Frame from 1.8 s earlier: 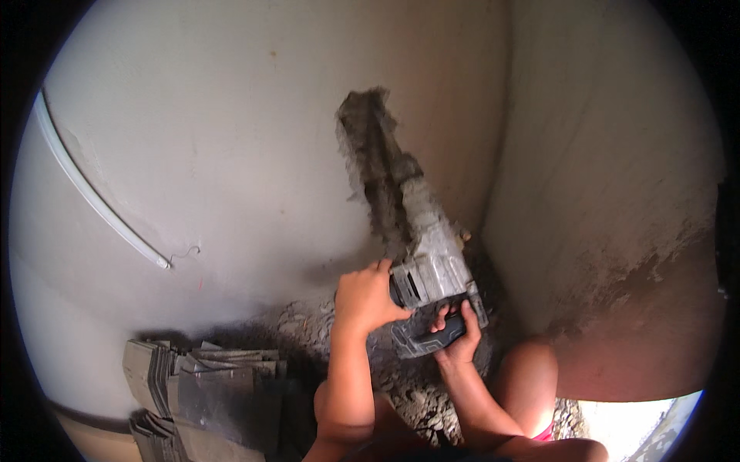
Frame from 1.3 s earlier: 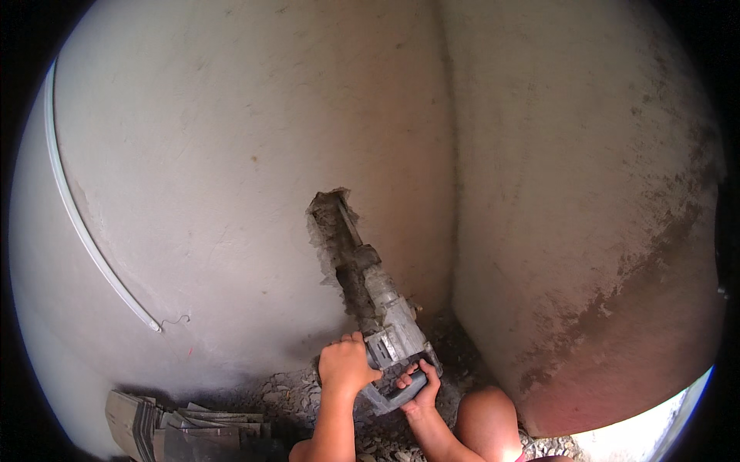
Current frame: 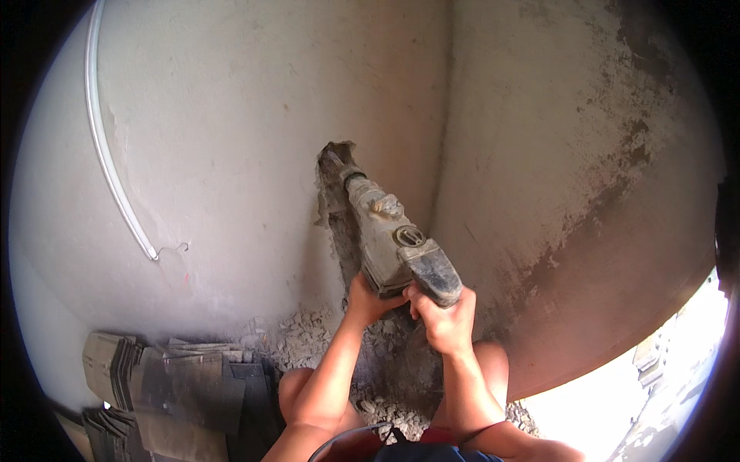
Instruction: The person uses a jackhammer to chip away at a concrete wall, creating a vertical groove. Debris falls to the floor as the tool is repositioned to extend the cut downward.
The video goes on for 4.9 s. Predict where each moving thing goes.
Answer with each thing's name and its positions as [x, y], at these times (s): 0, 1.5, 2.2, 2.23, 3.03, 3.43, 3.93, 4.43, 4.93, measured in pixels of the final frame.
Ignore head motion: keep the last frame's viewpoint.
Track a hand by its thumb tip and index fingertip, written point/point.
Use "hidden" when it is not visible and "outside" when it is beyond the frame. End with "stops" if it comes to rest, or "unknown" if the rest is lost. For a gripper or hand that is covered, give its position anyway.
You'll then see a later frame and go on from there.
dusty gray electric jackhammer: [391, 237] [393, 249] [399, 250] [396, 249] [383, 257] [383, 257] [374, 262] [363, 264] [364, 268]
left hand: [410, 295]/[387, 261] [394, 304]/[370, 264] [406, 308]/[385, 280] [403, 306]/[382, 279] [382, 307]/[346, 283] [380, 307]/[345, 282] [375, 307]/[334, 282] [354, 307]/[325, 279] [361, 311]/[325, 286]
right hand: [410, 289]/[412, 287] [425, 287]/[420, 287] [440, 287]/[436, 285] [439, 286]/[435, 283] [430, 283]/[420, 288] [427, 284]/[420, 293] [416, 285]/[409, 295] [389, 284]/[382, 285] [405, 295]/[397, 297]

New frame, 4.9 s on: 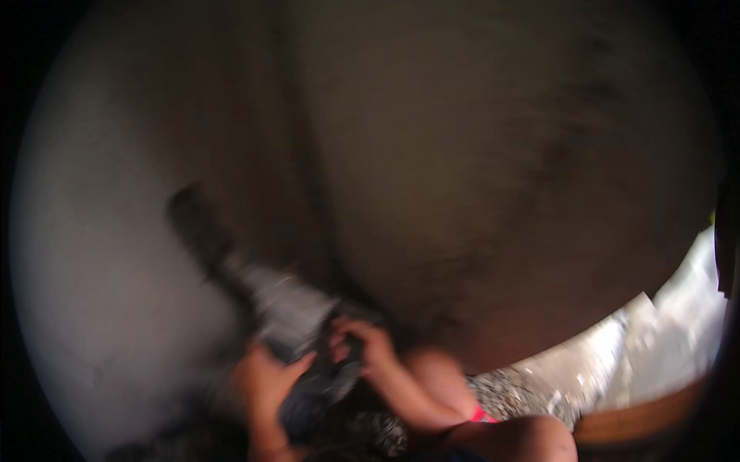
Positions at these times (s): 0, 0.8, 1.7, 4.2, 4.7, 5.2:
dusty gray electric jackhammer: [291, 312] [303, 298] [299, 297] [256, 308] [303, 288] [311, 264]
left hand: [310, 357]/[262, 344] [320, 354]/[269, 327] [325, 349]/[291, 316] [325, 347]/[304, 325] [337, 314]/[312, 295] [337, 303]/[311, 284]
right hand: [345, 324]/[338, 328] [357, 324]/[353, 335] [336, 345]/[334, 345] [273, 393]/[275, 358] [349, 361]/[351, 336] [360, 312]/[356, 296]

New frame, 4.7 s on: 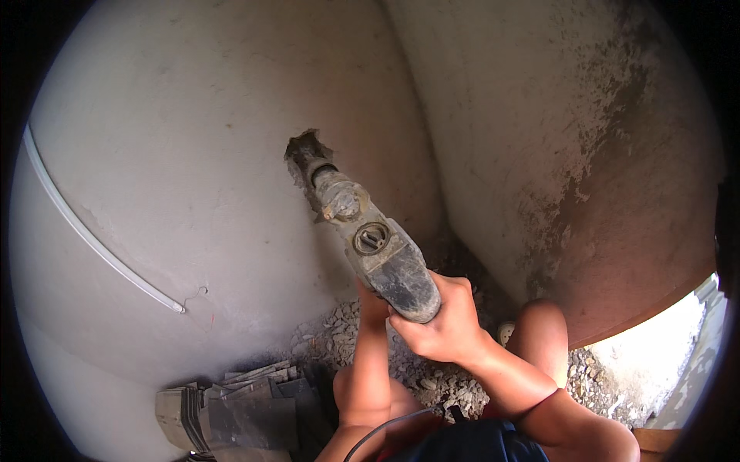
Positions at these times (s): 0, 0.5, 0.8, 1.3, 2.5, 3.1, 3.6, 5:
dusty gray electric jackhammer: [370, 240] [385, 219] [360, 249] [384, 217] [423, 196] [401, 206] [332, 237] [319, 219]
left hand: [408, 274]/[389, 253] [411, 264]/[390, 243] [399, 270]/[376, 250] [416, 264]/[387, 243] [444, 234]/[393, 221] [428, 252]/[400, 233] [395, 261]/[375, 243] [372, 246]/[358, 232]
right hand: [388, 316]/[397, 290] [418, 269]/[418, 253] [385, 301]/[391, 275] [420, 256]/[421, 240] [465, 195]/[464, 203] [444, 226]/[453, 218] [334, 322]/[343, 280] [323, 287]/[337, 268]

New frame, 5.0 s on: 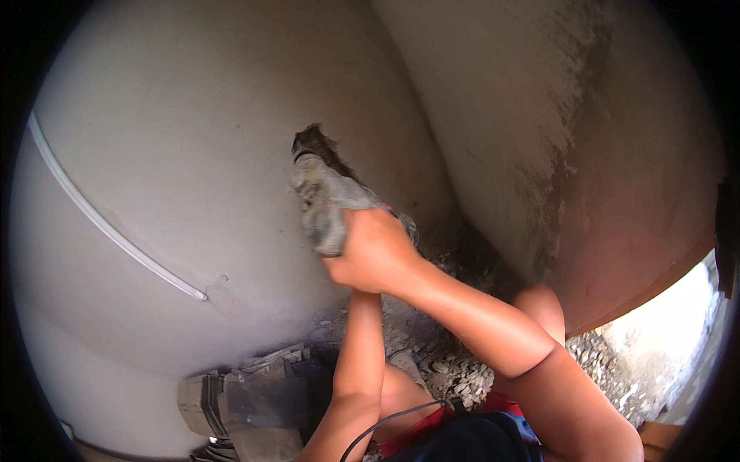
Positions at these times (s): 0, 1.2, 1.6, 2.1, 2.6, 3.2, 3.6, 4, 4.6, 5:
dusty gray electric jackhammer: [333, 202] [415, 187] [417, 185] [405, 199] [386, 201] [375, 195] [383, 201] [365, 205] [352, 209] [326, 193]
left hand: [382, 229]/[370, 217] [437, 222]/[402, 212] [438, 222]/[398, 216] [422, 240]/[383, 230] [415, 245]/[390, 225] [432, 248]/[410, 209] [438, 251]/[416, 211] [426, 249]/[400, 211] [424, 237]/[405, 188] [406, 228]/[384, 179]
right hand: [336, 254]/[349, 239] [454, 183]/[453, 191] [455, 183]/[454, 189] [445, 203]/[443, 212] [411, 222]/[411, 221] [394, 255]/[394, 249] [405, 272]/[399, 267] [386, 277]/[385, 265] [335, 283]/[346, 259] [316, 262]/[330, 253]

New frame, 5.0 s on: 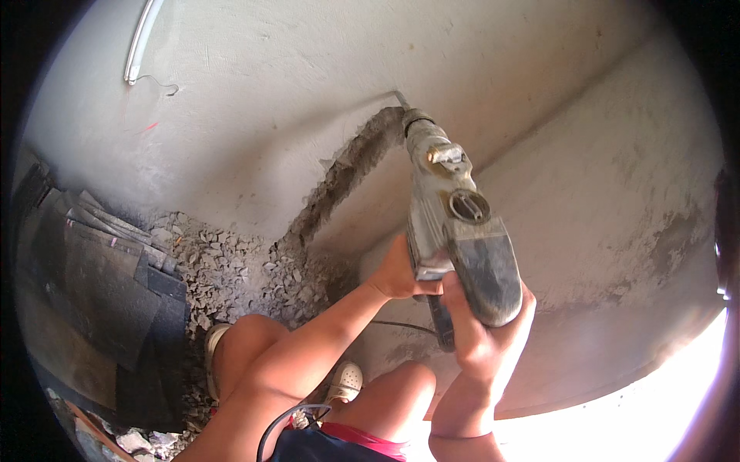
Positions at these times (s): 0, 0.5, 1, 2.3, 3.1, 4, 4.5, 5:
dusty gray electric jackhammer: [453, 214] [448, 211] [460, 224] [444, 221] [450, 221] [446, 232] [437, 215] [435, 209]
left hand: [449, 289]/[452, 236] [458, 289]/[460, 239] [464, 301]/[465, 262] [445, 298]/[449, 242] [451, 300]/[452, 241] [441, 299]/[442, 248] [433, 287]/[437, 243] [430, 279]/[428, 237]
right hand: [452, 277]/[457, 278] [435, 294]/[454, 282] [464, 304]/[466, 299] [431, 300]/[449, 277] [436, 298]/[453, 283] [438, 307]/[450, 290] [430, 294]/[445, 273] [439, 269]/[446, 259]

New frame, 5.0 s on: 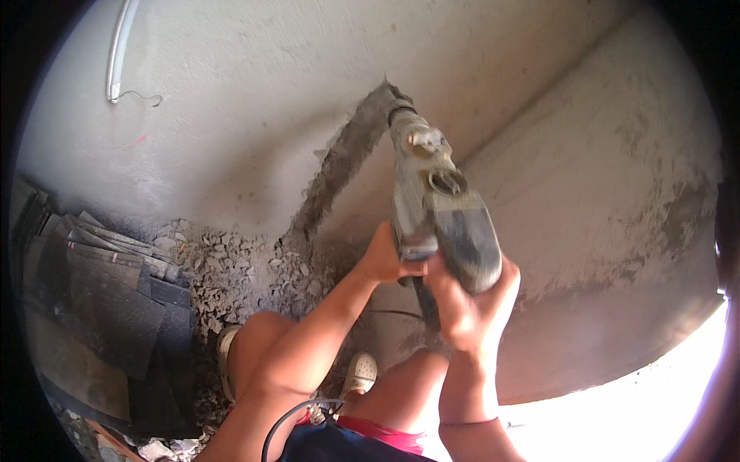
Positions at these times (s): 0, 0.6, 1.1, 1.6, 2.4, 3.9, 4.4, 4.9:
dusty gray electric jackhammer: [432, 191] [423, 208] [401, 205] [377, 211] [376, 214] [383, 210] [381, 211] [377, 215]
left hand: [434, 265]/[429, 221] [410, 272]/[396, 240] [375, 257]/[361, 222] [355, 260]/[333, 215] [350, 260]/[334, 210] [356, 259]/[347, 214] [353, 259]/[345, 217] [360, 259]/[342, 221]
right hand: [438, 254]/[446, 242] [447, 264]/[443, 263] [426, 253]/[422, 250] [409, 256]/[401, 256] [403, 261]/[394, 267] [403, 258]/[398, 261] [401, 255]/[394, 253] [406, 266]/[400, 256]

